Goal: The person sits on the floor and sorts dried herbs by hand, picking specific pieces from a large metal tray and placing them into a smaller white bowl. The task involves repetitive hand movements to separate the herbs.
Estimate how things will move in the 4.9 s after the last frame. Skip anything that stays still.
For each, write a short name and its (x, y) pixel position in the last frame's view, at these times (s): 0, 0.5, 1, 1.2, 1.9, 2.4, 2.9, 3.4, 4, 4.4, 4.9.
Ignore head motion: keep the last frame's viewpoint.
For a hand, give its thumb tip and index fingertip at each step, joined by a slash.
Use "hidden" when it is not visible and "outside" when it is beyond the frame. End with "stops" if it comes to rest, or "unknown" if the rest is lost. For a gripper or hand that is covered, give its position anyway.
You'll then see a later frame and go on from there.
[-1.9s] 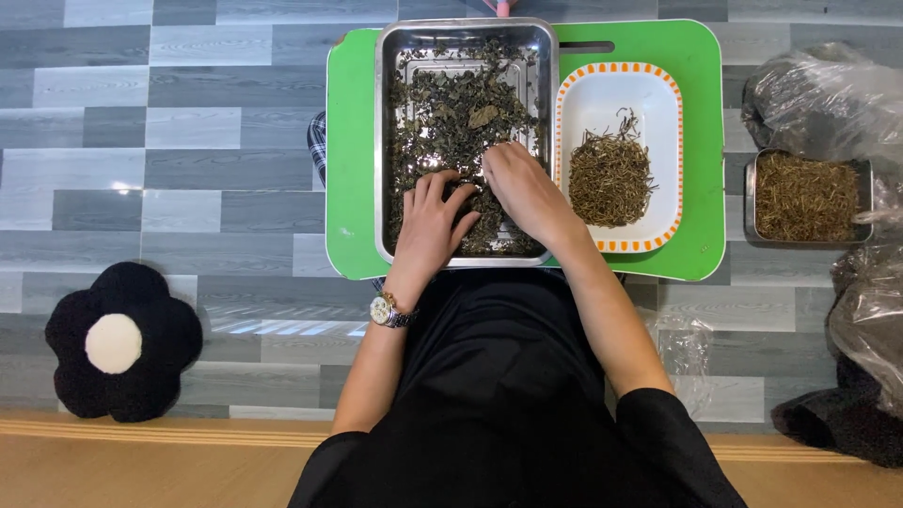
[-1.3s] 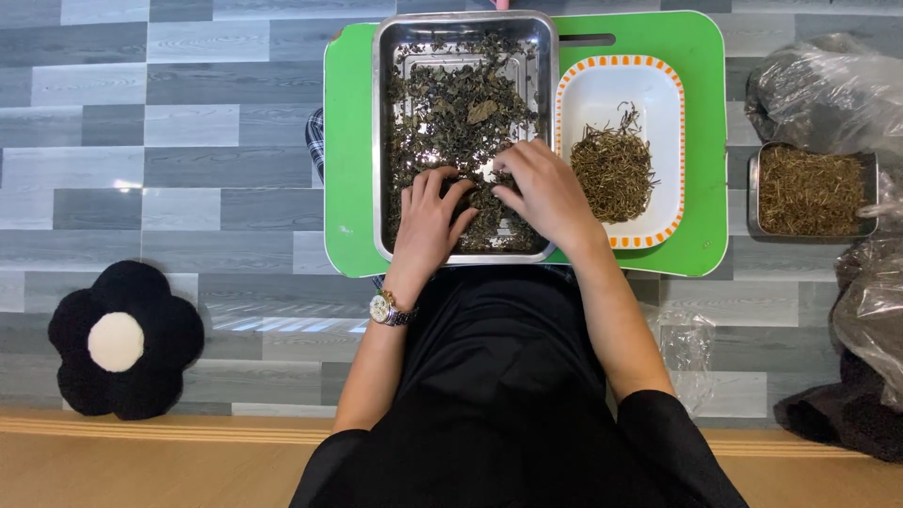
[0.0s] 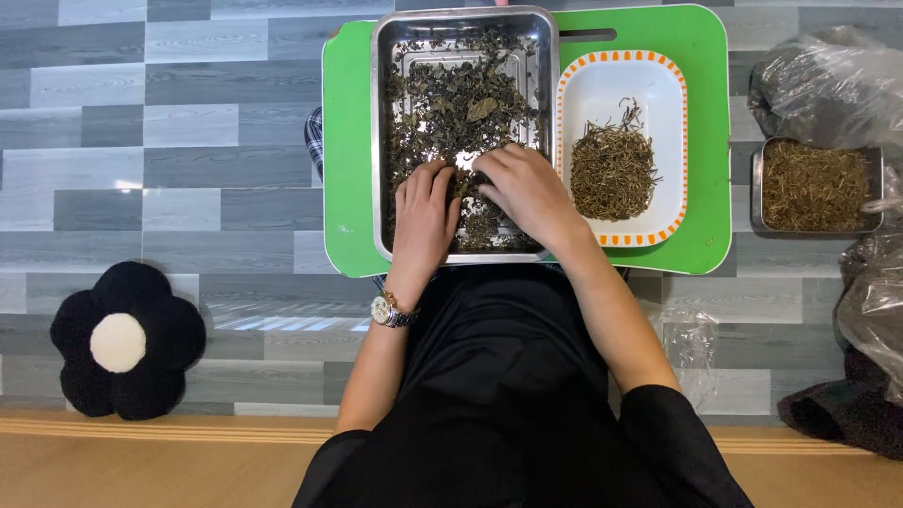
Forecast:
left hand: (458, 201)/(453, 170) (480, 208)/(469, 184) (460, 197)/(459, 191) (457, 196)/(460, 190) (462, 194)/(449, 187) (463, 193)/(449, 189) (465, 194)/(450, 187) (460, 193)/(447, 179) (461, 194)/(447, 182) (460, 194)/(446, 180) (465, 196)/(450, 189)
right hand: (482, 185)/(475, 164) (498, 198)/(481, 175) (523, 222)/(525, 175) (515, 210)/(515, 182) (512, 150)/(520, 145) (512, 142)/(519, 140) (506, 140)/(513, 140) (528, 141)/(527, 146) (511, 154)/(522, 146) (505, 143)/(503, 137) (505, 141)/(503, 140)

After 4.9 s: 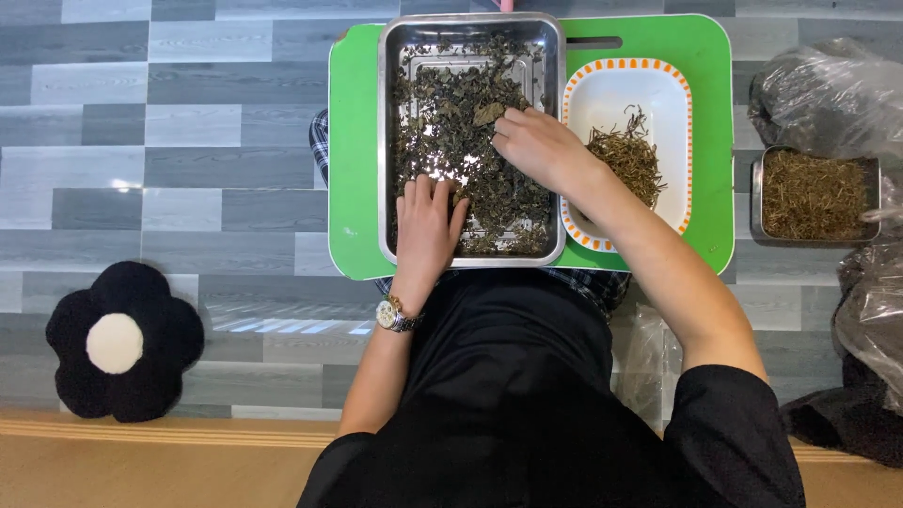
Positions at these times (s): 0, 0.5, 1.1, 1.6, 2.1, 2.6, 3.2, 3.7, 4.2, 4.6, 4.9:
small dried herb stem: hidden hidden hidden hidden hidden hidden hidden (495, 195) (498, 199) (595, 183) hidden
left hand: (468, 201)/(453, 195) (467, 203)/(452, 194) (468, 200)/(454, 194) (505, 152)/(501, 107) (512, 150)/(509, 124) (520, 159)/(521, 149) (495, 174)/(496, 176) (492, 207)/(491, 210) (492, 206)/(495, 209) (471, 197)/(470, 200) (469, 190)/(458, 189)
right hand: (508, 146)/(506, 145) (512, 176)/(503, 171) (604, 176)/(603, 173) (604, 184)/(618, 183) (606, 188)/(616, 184) (604, 186)/(614, 187) (592, 182)/(591, 184) (497, 201)/(503, 195) (505, 203)/(504, 200) (595, 180)/(593, 184) (634, 173)/(629, 187)

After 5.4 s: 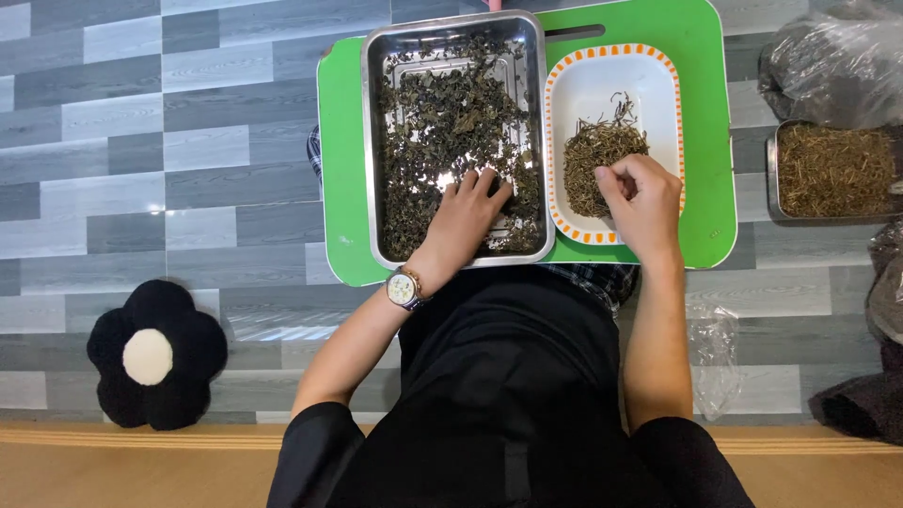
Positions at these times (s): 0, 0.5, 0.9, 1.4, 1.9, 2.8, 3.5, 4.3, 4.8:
left hand: (494, 216)/(506, 186) (465, 143)/(483, 139) (474, 118)/(463, 119) (511, 142)/(506, 88) (481, 167)/(479, 166) (493, 123)/(490, 109) (495, 118)/(495, 106) (476, 126)/(479, 113) (468, 124)/(462, 118)

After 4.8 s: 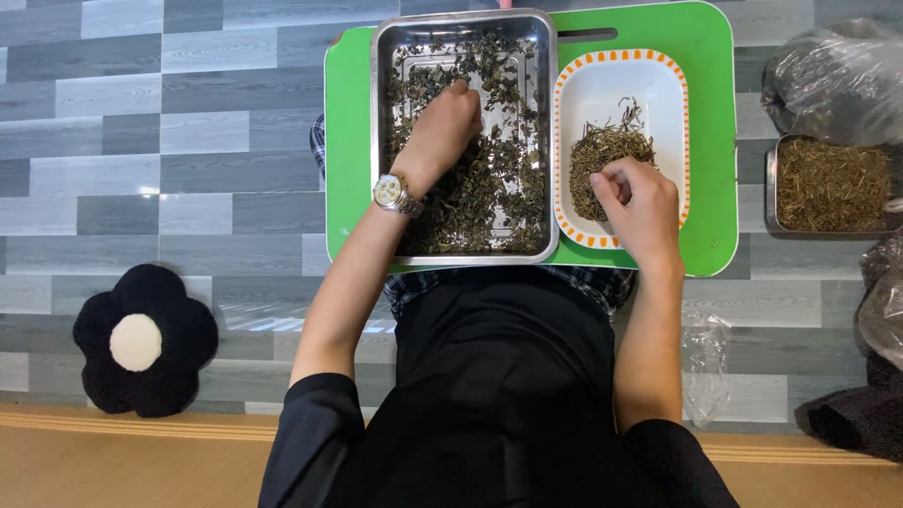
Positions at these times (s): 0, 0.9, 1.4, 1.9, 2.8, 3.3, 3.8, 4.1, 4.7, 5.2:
small dried herb stem: hidden hidden hidden hidden hidden hidden (500, 108) (543, 184) (553, 206) (609, 183)
left hand: (476, 122)/(471, 116) (486, 117)/(481, 113) (478, 111)/(481, 106) (475, 120)/(476, 117) (460, 122)/(479, 113) (464, 123)/(477, 113) (489, 135)/(498, 135) (530, 184)/(530, 181) (527, 228)/(523, 204) (533, 229)/(535, 173)
right hand: (597, 178)/(604, 183) (597, 179)/(603, 184) (592, 178)/(598, 179) (585, 180)/(593, 181) (579, 184)/(585, 183) (579, 184)/(585, 184) (572, 181)/(572, 183) (546, 192)/(541, 192) (555, 207)/(551, 209) (612, 189)/(615, 185)

